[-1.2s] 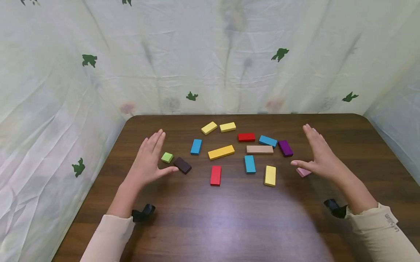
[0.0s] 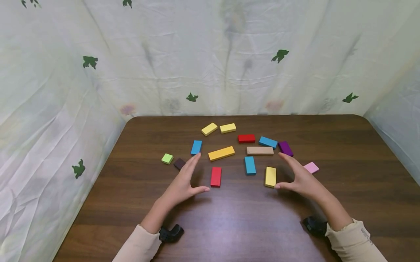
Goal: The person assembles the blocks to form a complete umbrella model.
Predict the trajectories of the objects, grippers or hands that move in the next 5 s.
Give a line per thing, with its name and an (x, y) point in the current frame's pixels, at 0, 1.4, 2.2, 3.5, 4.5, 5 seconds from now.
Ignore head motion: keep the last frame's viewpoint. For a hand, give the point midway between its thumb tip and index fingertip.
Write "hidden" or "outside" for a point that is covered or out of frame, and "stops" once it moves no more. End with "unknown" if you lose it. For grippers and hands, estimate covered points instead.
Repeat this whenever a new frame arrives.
red block: (216, 177) (215, 177) (221, 185) (234, 197) (243, 198) (245, 199)
yellow block: (270, 177) (271, 177) (259, 186) (250, 180) (244, 178) (244, 178)
blue block: (250, 165) (250, 165) (250, 165) (248, 160) stops
left hand: (199, 171) (211, 176) (217, 185) (230, 197) (238, 197) (239, 197)
right hand: (270, 169) (263, 177) (252, 186) (243, 181) (236, 180) (235, 182)

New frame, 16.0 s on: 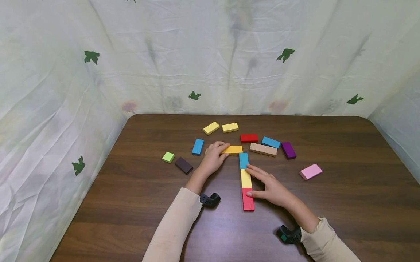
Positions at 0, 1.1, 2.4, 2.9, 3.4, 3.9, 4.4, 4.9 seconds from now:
left hand: (223, 149) (233, 160) (234, 161) unknown

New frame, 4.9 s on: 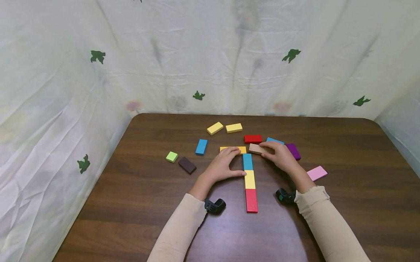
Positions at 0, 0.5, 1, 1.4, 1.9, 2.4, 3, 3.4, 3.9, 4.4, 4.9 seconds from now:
purple block: (293, 151) (293, 151) (293, 151) (293, 151) (293, 151) (293, 151) (293, 151) (293, 151) (292, 151) (291, 155) (286, 159)
right hand: (254, 150) (251, 150) (250, 151) (251, 151) (251, 150) (253, 146) (272, 142) (280, 145) (283, 150) (282, 154) (277, 158)

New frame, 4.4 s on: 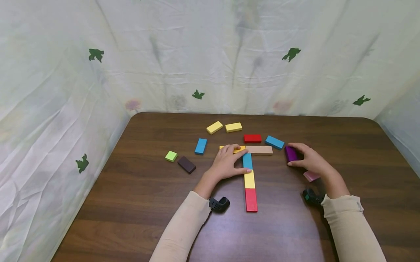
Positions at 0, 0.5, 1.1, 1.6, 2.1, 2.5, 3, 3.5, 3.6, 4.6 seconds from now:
purple block: (291, 154) (286, 158) (281, 154) (279, 150) (278, 148) stops
blue block: (275, 142) (275, 142) (271, 139) (270, 137) stops
right hand: (282, 153) (277, 158) (272, 154) (270, 149) (269, 147) (269, 148) (269, 147) (268, 147) (268, 147) (266, 134)

